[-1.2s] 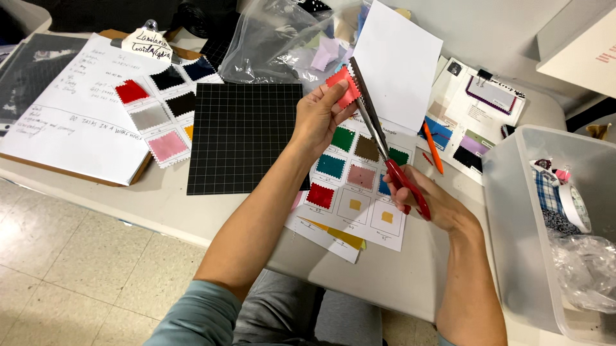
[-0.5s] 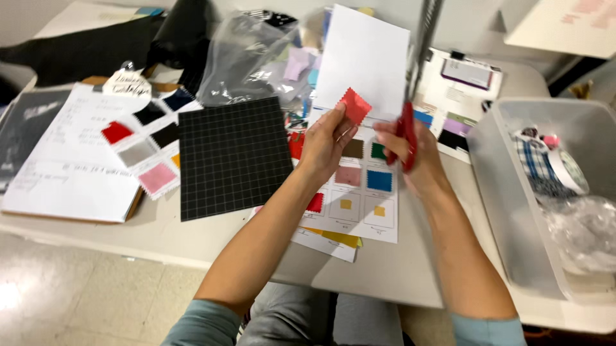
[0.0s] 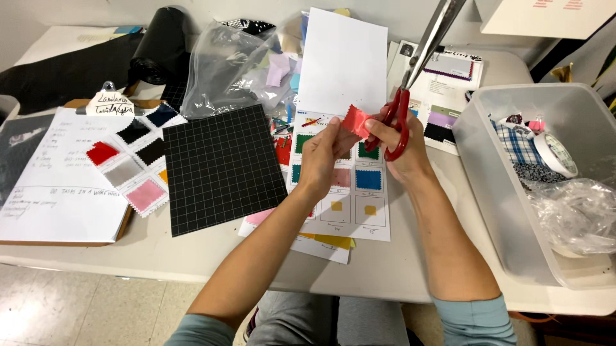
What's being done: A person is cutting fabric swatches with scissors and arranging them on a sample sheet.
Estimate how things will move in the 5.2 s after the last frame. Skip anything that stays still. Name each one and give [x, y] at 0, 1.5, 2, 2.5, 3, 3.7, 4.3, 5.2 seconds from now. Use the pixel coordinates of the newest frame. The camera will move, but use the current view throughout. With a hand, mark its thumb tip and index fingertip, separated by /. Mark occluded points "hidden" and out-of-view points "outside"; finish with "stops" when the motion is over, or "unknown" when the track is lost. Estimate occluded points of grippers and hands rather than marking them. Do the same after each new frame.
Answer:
coral pink fabric swatch: [358, 121] [349, 123] [298, 98] [255, 87] stops
red-handled pinking shears: [407, 82] [397, 87] [353, 101] [304, 136] stops
left hand: [336, 117]/[358, 125] [341, 118]/[344, 126] [299, 95]/[297, 105] [258, 82]/[257, 95] stops
right hand: [364, 122]/[381, 111] [362, 129]/[376, 119] [353, 133]/[351, 138] [315, 172]/[321, 167] [315, 176]/[319, 172] stops

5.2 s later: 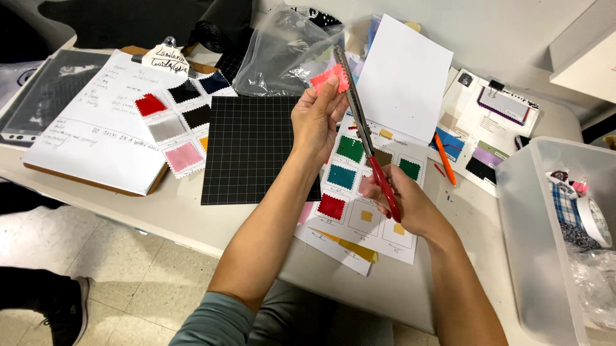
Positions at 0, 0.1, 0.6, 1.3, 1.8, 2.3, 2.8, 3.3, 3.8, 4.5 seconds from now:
coral pink fabric swatch: [329, 80] [329, 80] [328, 80] [328, 79] [340, 87] [350, 93] [368, 104] [398, 128] [401, 133] [411, 140]
red-handled pinking shears: [367, 143] [367, 143] [368, 143] [370, 144] [464, 139] [481, 160] [480, 166] [497, 173] stops
left hand: [334, 76]/[326, 90] [334, 77]/[326, 90] [335, 75]/[327, 88] [333, 77]/[326, 91] [313, 100]/[313, 93] [328, 83]/[345, 94] [333, 86]/[362, 105] [393, 125]/[393, 129] [391, 128]/[393, 134] [399, 132]/[405, 137]
right hand: [363, 185]/[368, 183] [362, 186]/[368, 184] [368, 181]/[368, 184] [370, 184]/[370, 182] [434, 170]/[451, 175] [455, 180]/[488, 195] [464, 195]/[485, 199] [410, 148]/[473, 119] [422, 141]/[457, 120] [419, 143]/[438, 128]

